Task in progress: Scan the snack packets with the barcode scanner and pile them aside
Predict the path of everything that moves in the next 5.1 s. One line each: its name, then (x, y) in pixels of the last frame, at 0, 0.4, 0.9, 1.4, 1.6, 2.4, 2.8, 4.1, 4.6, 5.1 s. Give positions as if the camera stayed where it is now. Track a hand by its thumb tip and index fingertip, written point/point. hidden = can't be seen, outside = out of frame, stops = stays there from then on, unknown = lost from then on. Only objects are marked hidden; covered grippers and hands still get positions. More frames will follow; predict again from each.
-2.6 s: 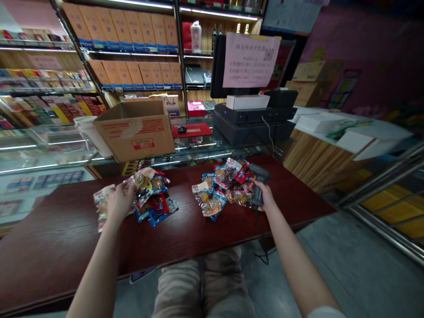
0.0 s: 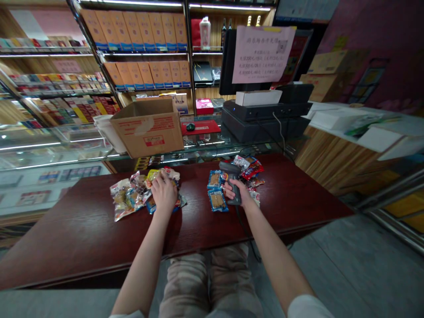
gray handheld barcode scanner: (233, 178) (235, 179) (251, 181) (253, 183) (253, 184) (220, 188) (225, 187) (251, 183) (245, 191) (240, 192)
blue-edged tofu snack packet: (217, 201) (217, 201) (217, 201) (221, 203) (210, 191) (194, 182) (193, 179) (183, 187) stops
blue-edged tofu snack packet: (215, 179) (215, 179) (215, 179) (215, 179) (215, 179) (215, 179) (215, 179) (214, 184) (198, 178) (197, 178)
left hand: (174, 185)/(164, 171) (187, 192)/(186, 183) (187, 195)/(184, 185) (215, 197)/(209, 191) (207, 188)/(201, 182) (196, 182)/(190, 174) (193, 181)/(190, 171) (216, 183)/(208, 179) (198, 176)/(196, 174) (199, 176)/(194, 173)
right hand: (229, 180)/(232, 185) (231, 179)/(235, 185) (248, 182)/(244, 180) (250, 183)/(245, 181) (250, 184)/(245, 182) (216, 189)/(220, 193) (221, 189)/(223, 191) (249, 182)/(243, 181) (244, 191)/(239, 193) (236, 195)/(234, 196)

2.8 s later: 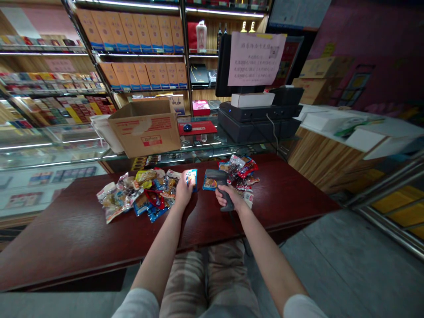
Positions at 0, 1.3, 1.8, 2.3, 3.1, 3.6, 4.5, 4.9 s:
gray handheld barcode scanner: (221, 185) (247, 181) (241, 188) (236, 189) (255, 179) (254, 178) (225, 173) (226, 175)
blue-edged tofu snack packet: (191, 178) (181, 186) (181, 186) (181, 186) (181, 186) (181, 186) hidden hidden
blue-edged tofu snack packet: (209, 183) (211, 182) (196, 176) (195, 177) (169, 176) (174, 184) hidden hidden
long clear packet of brown snack: (237, 194) (237, 194) (237, 194) (237, 194) (237, 194) (237, 195) (185, 171) (189, 171)
left hand: (190, 180)/(188, 170) (213, 182)/(205, 178) (196, 175)/(193, 173) (197, 175)/(192, 172) (175, 176)/(170, 172) (225, 194)/(217, 191) (182, 174)/(174, 173) (186, 176)/(178, 174)
right hand: (218, 186)/(220, 188) (244, 180)/(239, 179) (240, 188)/(235, 190) (232, 192)/(231, 193) (252, 176)/(253, 183) (251, 176)/(252, 183) (222, 174)/(220, 175) (223, 177)/(219, 177)

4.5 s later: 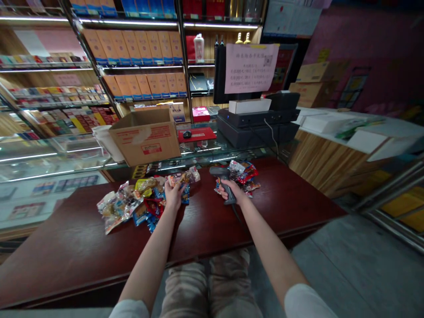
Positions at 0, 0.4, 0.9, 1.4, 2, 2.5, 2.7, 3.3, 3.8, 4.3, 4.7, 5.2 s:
gray handheld barcode scanner: (225, 180) (226, 181) (227, 182) (256, 166) (259, 171) (244, 175) (223, 178) (227, 179) (256, 174) (257, 176) (227, 178) (221, 180)
long clear packet of brown snack: (184, 178) (188, 179) (188, 179) (167, 181) (168, 183) (168, 183) (168, 183) (168, 183) hidden hidden hidden hidden
clear packet of dark snack: (228, 179) (228, 179) (228, 179) (228, 179) (228, 176) (204, 171) (198, 175) (192, 178) (176, 184) stops
blue-edged tofu snack packet: hidden hidden hidden hidden hidden (217, 181) (217, 181) (217, 181) (217, 181) (208, 179) (201, 177) (191, 179)
left hand: (182, 182)/(174, 181) (186, 183)/(178, 182) (186, 183)/(178, 182) (172, 187)/(165, 177) (230, 181)/(222, 177) (205, 179)/(197, 179) (200, 183)/(196, 181) (193, 186)/(190, 183) (202, 183)/(196, 177) unknown
right hand: (222, 181)/(220, 182) (223, 183)/(219, 184) (222, 185)/(222, 186) (252, 166)/(250, 165) (257, 169)/(253, 168) (239, 174)/(239, 177) (219, 179)/(216, 178) (221, 180)/(222, 182) (254, 173)/(252, 175) (254, 175)/(250, 175) (223, 181)/(220, 181) (217, 181)/(216, 183)

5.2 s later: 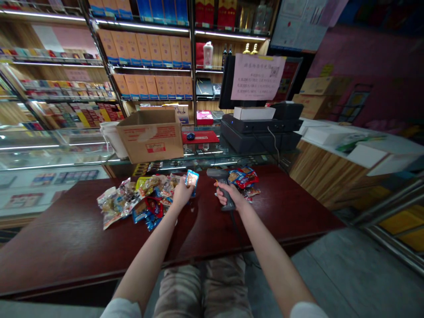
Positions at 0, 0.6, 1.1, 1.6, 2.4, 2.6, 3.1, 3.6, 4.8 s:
gray handheld barcode scanner: (223, 183) (263, 181) (263, 181) (246, 184) (227, 192) (252, 187) (263, 189) (253, 193) (263, 187)
blue-edged tofu snack packet: (191, 180) (173, 184) (173, 184) (173, 184) (173, 184) hidden hidden hidden hidden
blue-edged tofu snack packet: hidden (225, 174) (227, 176) (200, 177) (188, 180) (189, 185) (200, 182) stops
small red snack packet: hidden hidden hidden hidden (224, 175) (224, 175) (226, 175) (207, 172) (184, 180)
left hand: (192, 185)/(188, 181) (216, 179)/(212, 176) (230, 183)/(224, 176) (202, 178)/(196, 168) (185, 180)/(183, 174) (182, 180)/(179, 176) (227, 183)/(221, 182) (207, 176)/(204, 171) (190, 180)/(188, 173)
right hand: (218, 184)/(217, 186) (261, 179)/(263, 187) (259, 180)/(262, 187) (243, 185)/(246, 191) (222, 193)/(223, 195) (247, 188)/(249, 192) (259, 188)/(256, 190) (248, 192)/(246, 193) (260, 185)/(258, 188)

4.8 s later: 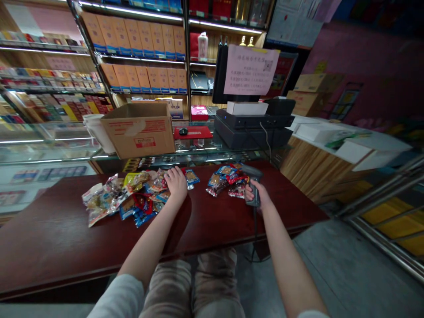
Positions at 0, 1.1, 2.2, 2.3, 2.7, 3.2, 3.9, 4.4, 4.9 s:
gray handheld barcode scanner: (253, 182) (257, 186) (228, 187) (236, 185) (248, 187) (249, 187) (224, 187) (214, 186) (250, 184)
red snack packet: (232, 178) (218, 169) (194, 183) stops
blue-edged tofu snack packet: hidden hidden (195, 177) (195, 177) (203, 176) (212, 174) (195, 177) (193, 177) (167, 176)
left hand: (181, 176)/(178, 169) (212, 173)/(214, 169) (168, 189)/(170, 179) (167, 189)/(165, 179) (211, 178)/(206, 177) (219, 178)/(214, 174) (194, 183)/(193, 179) (192, 184)/(192, 181) (170, 179)/(166, 175)
right hand: (250, 181)/(248, 183) (254, 185)/(252, 186) (224, 187)/(222, 187) (232, 184)/(231, 185) (244, 185)/(243, 186) (246, 186)/(243, 186) (218, 189)/(218, 189) (208, 186)/(209, 187) (244, 182)/(246, 186)

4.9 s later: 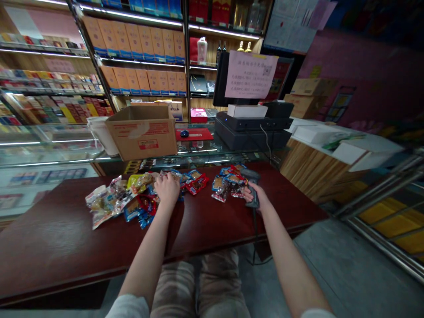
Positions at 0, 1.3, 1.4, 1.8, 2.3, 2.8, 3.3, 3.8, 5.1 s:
gray handheld barcode scanner: (252, 185) (256, 187) (255, 188) (235, 192) (221, 194) (254, 185) (263, 186) (261, 186) (230, 182)
blue-edged tofu snack packet: (219, 184) (220, 175) (216, 176) (202, 178) (190, 180) (173, 180) (172, 180) (172, 180) hidden
clear packet of dark snack: (220, 193) (220, 193) (220, 193) (220, 193) (220, 193) (220, 193) (221, 193) (217, 189) (189, 175)
left hand: (174, 180)/(170, 176) (220, 177)/(215, 173) (218, 175)/(212, 173) (203, 174)/(192, 174) (190, 177)/(181, 176) (176, 179)/(172, 175) (222, 187)/(218, 186) (219, 192)/(216, 188) (188, 187)/(185, 179)
right hand: (247, 183)/(248, 186) (252, 186)/(250, 187) (252, 186)/(250, 188) (232, 193)/(230, 194) (217, 195)/(216, 197) (250, 185)/(249, 187) (259, 185)/(258, 187) (257, 185)/(256, 187) (226, 182)/(225, 184)

